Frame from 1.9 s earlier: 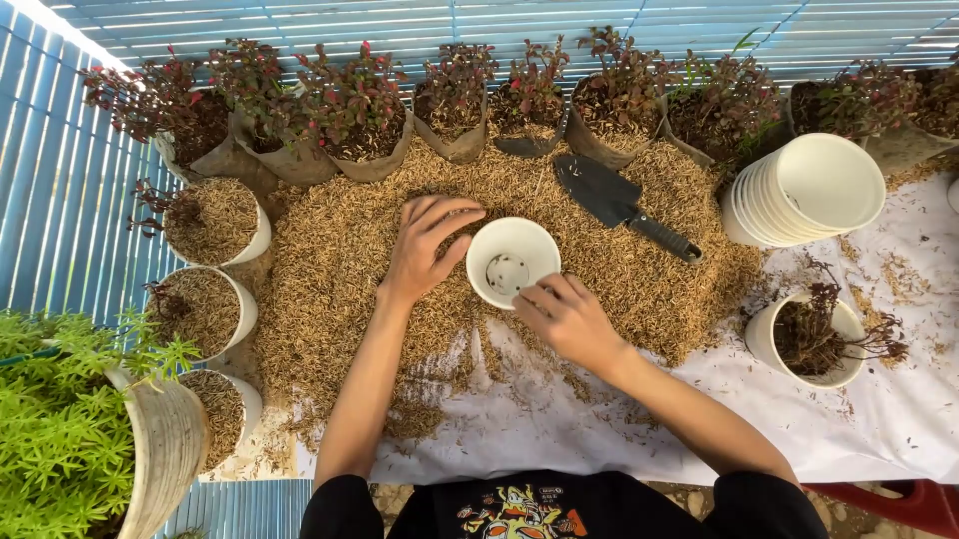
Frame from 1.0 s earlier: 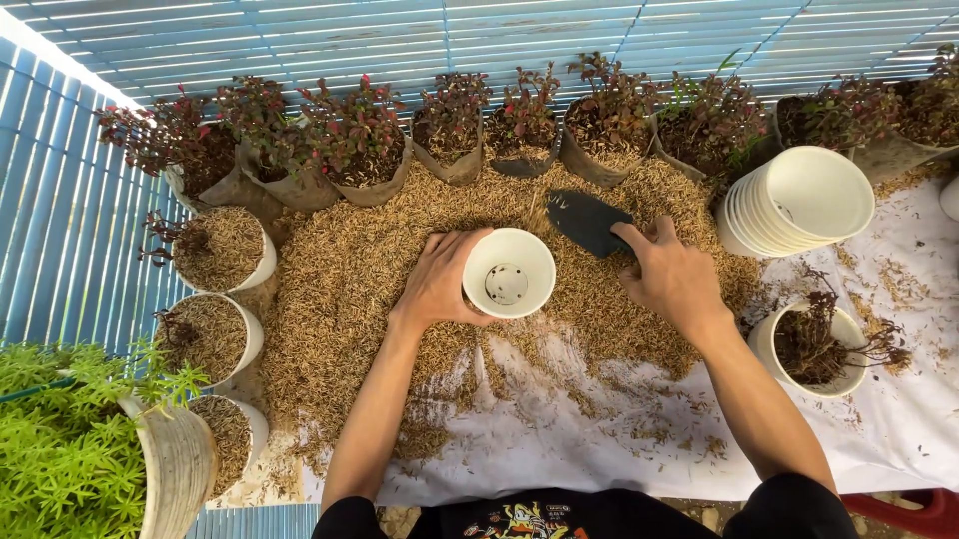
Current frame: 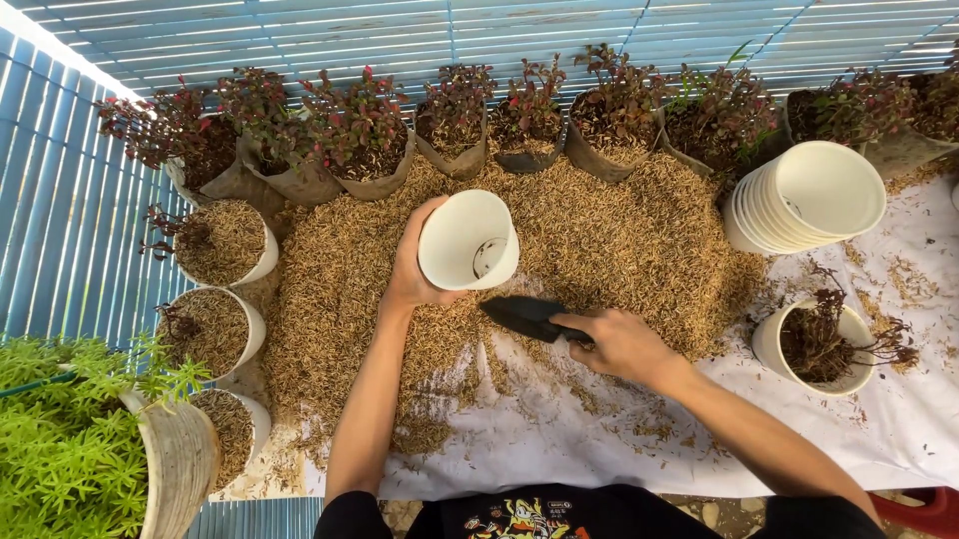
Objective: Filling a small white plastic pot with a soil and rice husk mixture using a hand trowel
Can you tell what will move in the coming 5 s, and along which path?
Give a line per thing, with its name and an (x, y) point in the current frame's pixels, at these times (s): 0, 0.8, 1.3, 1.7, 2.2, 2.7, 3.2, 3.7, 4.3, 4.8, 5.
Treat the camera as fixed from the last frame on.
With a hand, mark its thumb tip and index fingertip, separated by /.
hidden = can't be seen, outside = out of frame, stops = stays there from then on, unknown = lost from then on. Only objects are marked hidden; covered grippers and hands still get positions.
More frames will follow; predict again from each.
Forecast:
small white plastic pot: (469, 243) (502, 287) (513, 260) stops
black hand trowel: (547, 322) (588, 277) (626, 273) (611, 325) (606, 308) (573, 290) (583, 286) (608, 266) (579, 284) (597, 277) (605, 277)
left hand: (473, 300)/(448, 200) (482, 332)/(492, 241) (502, 308)/(491, 220) (506, 307)/(493, 220) (513, 310)/(491, 220) (507, 313)/(490, 222) (503, 319)/(489, 226) (510, 320)/(494, 225) stops
right hand: (573, 347)/(552, 324) (593, 292)/(581, 268) (656, 304)/(629, 280) (649, 344)/(626, 332) (629, 329)/(607, 311) (589, 315)/(578, 294) (599, 301)/(591, 291) (638, 296)/(626, 280) (621, 302)/(606, 291) (636, 298)/(620, 288) (644, 298)/(629, 288)

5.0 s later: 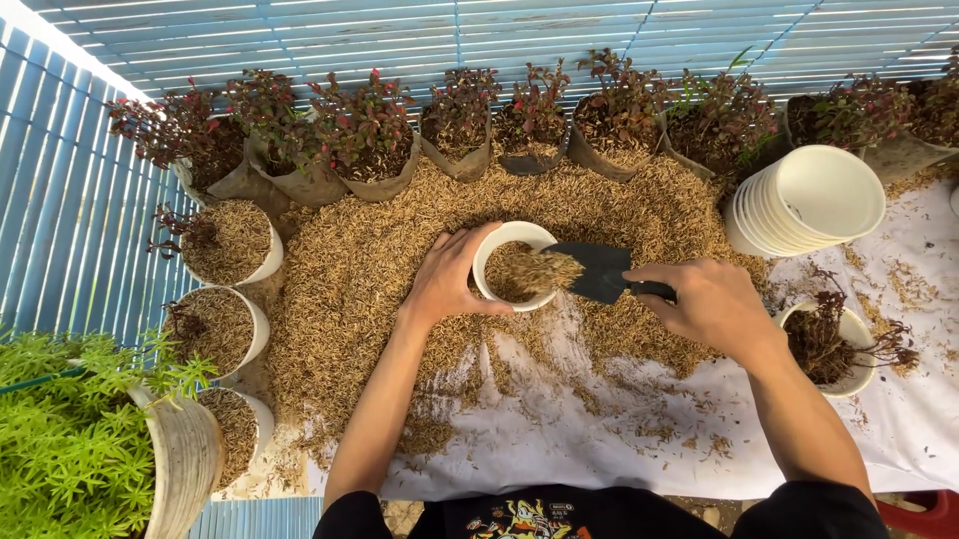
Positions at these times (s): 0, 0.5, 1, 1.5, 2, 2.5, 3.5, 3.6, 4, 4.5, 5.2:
black hand trowel: (608, 277) (593, 254) (593, 235) (549, 237) (548, 247) (518, 249) (507, 271) (512, 276) (538, 281) (555, 260) (552, 240)
left hand: (513, 322)/(500, 224) (515, 324)/(500, 222) (462, 232)/(516, 207) (495, 232)/(523, 222) (490, 230)/(517, 223) (490, 230)/(522, 223) (490, 230)/(522, 224) (490, 230)/(520, 224) (496, 231)/(521, 223) stops
right hand: (647, 299)/(632, 288) (632, 281)/(631, 249) (574, 264)/(584, 237) (539, 230)/(532, 226) (554, 246)/(557, 240) (541, 245)/(534, 241) (534, 270)/(519, 267) (543, 274)/(523, 267) (552, 277)/(544, 273) (570, 257)/(570, 256) (584, 246)/(580, 239)

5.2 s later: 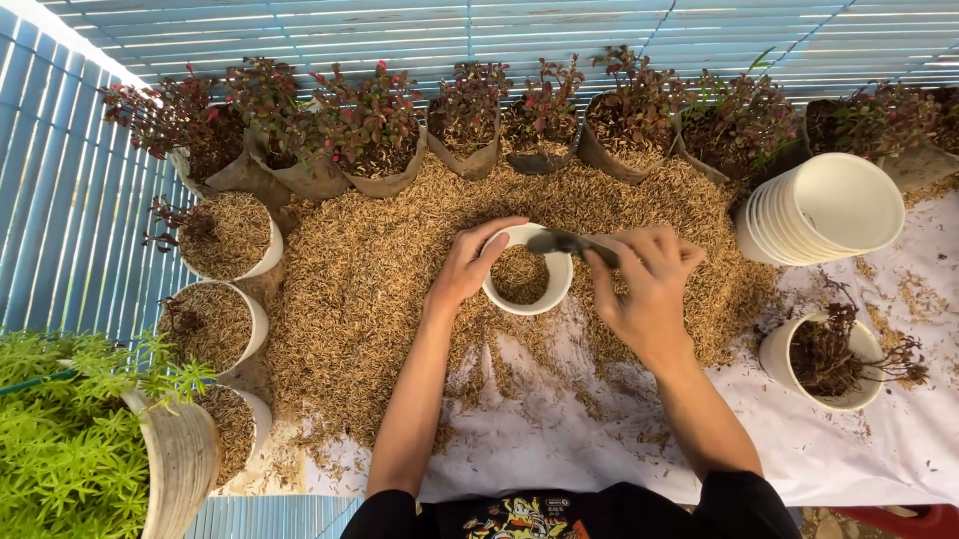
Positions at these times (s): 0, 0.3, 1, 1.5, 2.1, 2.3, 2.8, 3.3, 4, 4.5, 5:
black hand trowel: (563, 244) (556, 250) (525, 282) (570, 269) (561, 268) (552, 268) (538, 266) (534, 276) (578, 262) (561, 257) (554, 270)
right hand: (597, 251)/(593, 244) (581, 255)/(575, 250) (546, 284)/(536, 280) (610, 285)/(593, 276) (596, 286)/(583, 278) (576, 275)/(567, 270) (558, 278)/(550, 269) (549, 285)/(540, 276) (603, 275)/(601, 284) (594, 275)/(579, 262) (588, 282)/(575, 271)

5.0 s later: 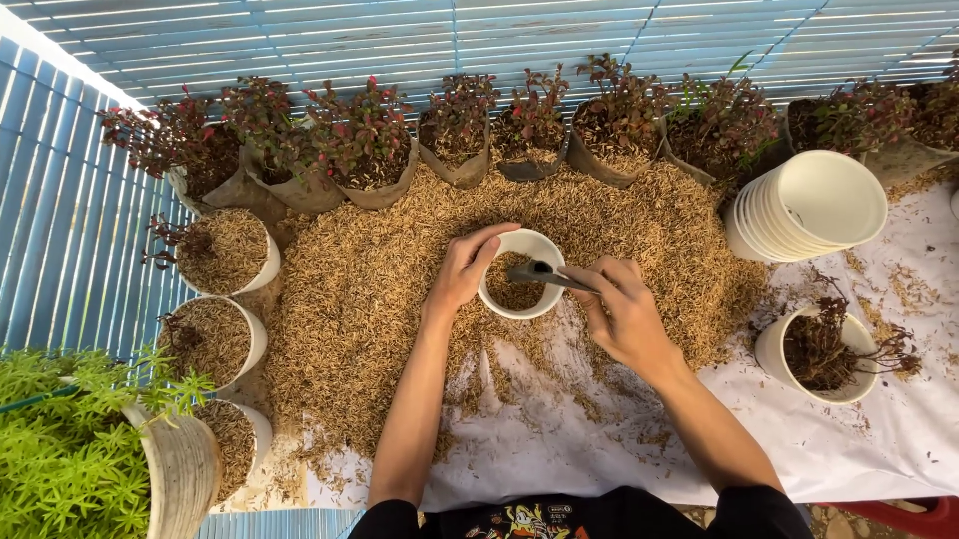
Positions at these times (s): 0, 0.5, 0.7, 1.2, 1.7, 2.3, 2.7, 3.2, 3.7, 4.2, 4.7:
black hand trowel: (545, 274) (548, 277) (541, 270) (535, 276) (560, 282) (544, 289) (533, 292) (536, 286) (546, 276) (564, 264) (549, 270)
right hand: (580, 285)/(566, 274) (578, 288)/(568, 279) (578, 288)/(563, 276) (566, 293)/(552, 279) (587, 290)/(574, 276) (565, 301)/(553, 287) (550, 304)/(539, 294) (556, 298)/(549, 292) (566, 285)/(565, 285) (588, 277)/(578, 271) (573, 286)/(563, 273)

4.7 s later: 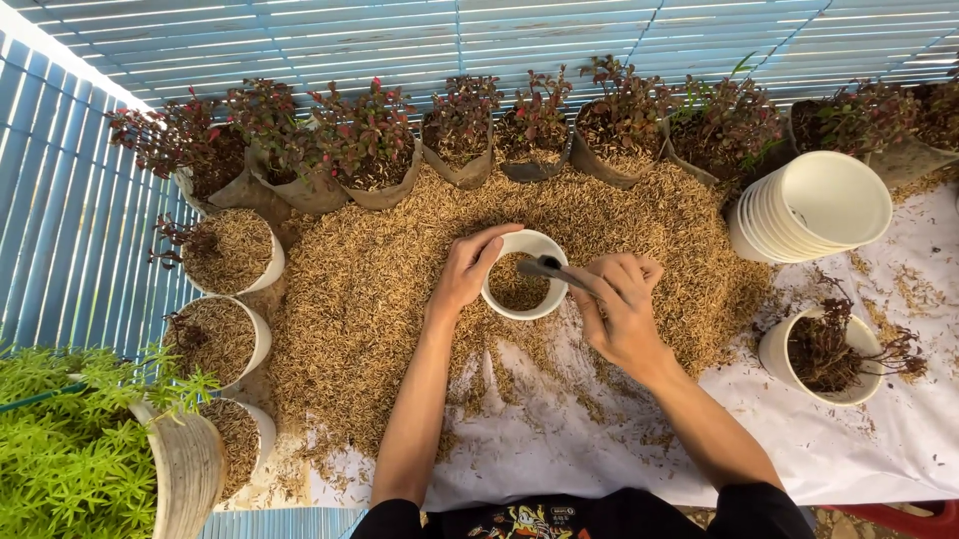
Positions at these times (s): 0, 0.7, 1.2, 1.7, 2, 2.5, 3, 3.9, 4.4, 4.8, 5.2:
black hand trowel: (553, 269) (546, 275) (539, 284) (540, 272) (545, 276) (547, 276) (556, 270) (556, 286) (571, 273) (550, 282) (558, 276)

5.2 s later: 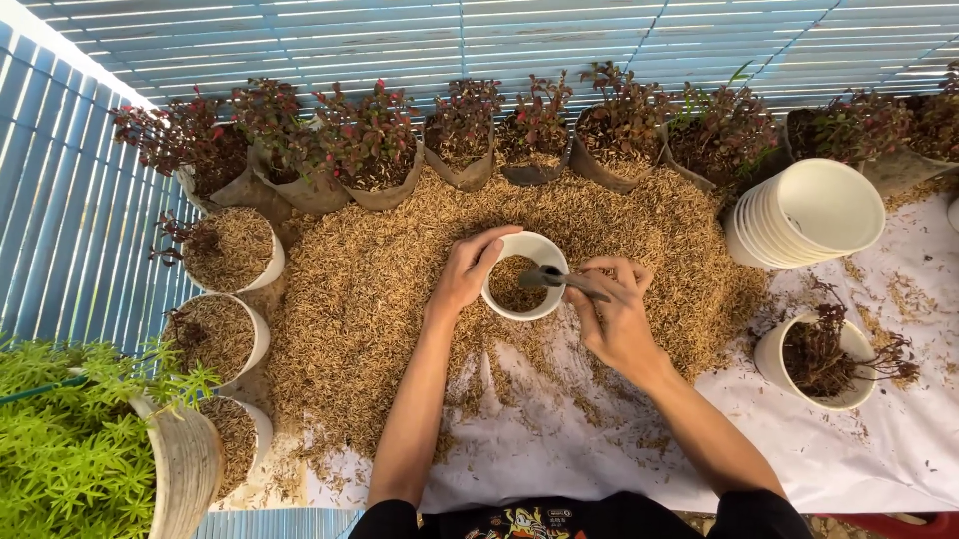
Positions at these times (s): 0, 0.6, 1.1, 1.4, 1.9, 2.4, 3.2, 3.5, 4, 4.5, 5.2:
black hand trowel: (556, 279) (543, 284) (544, 279) (545, 266) (546, 276) (543, 277) (522, 298) (543, 276) (544, 283) (547, 277) (549, 287)
right hand: (577, 289)/(565, 285) (563, 295)/(552, 285) (569, 287)/(549, 277) (571, 278)/(551, 265) (565, 282)/(554, 284) (563, 286)/(553, 282) (539, 305)/(528, 298) (561, 287)/(552, 281) (560, 291)/(548, 286) (566, 288)/(555, 280) (563, 297)/(553, 287)

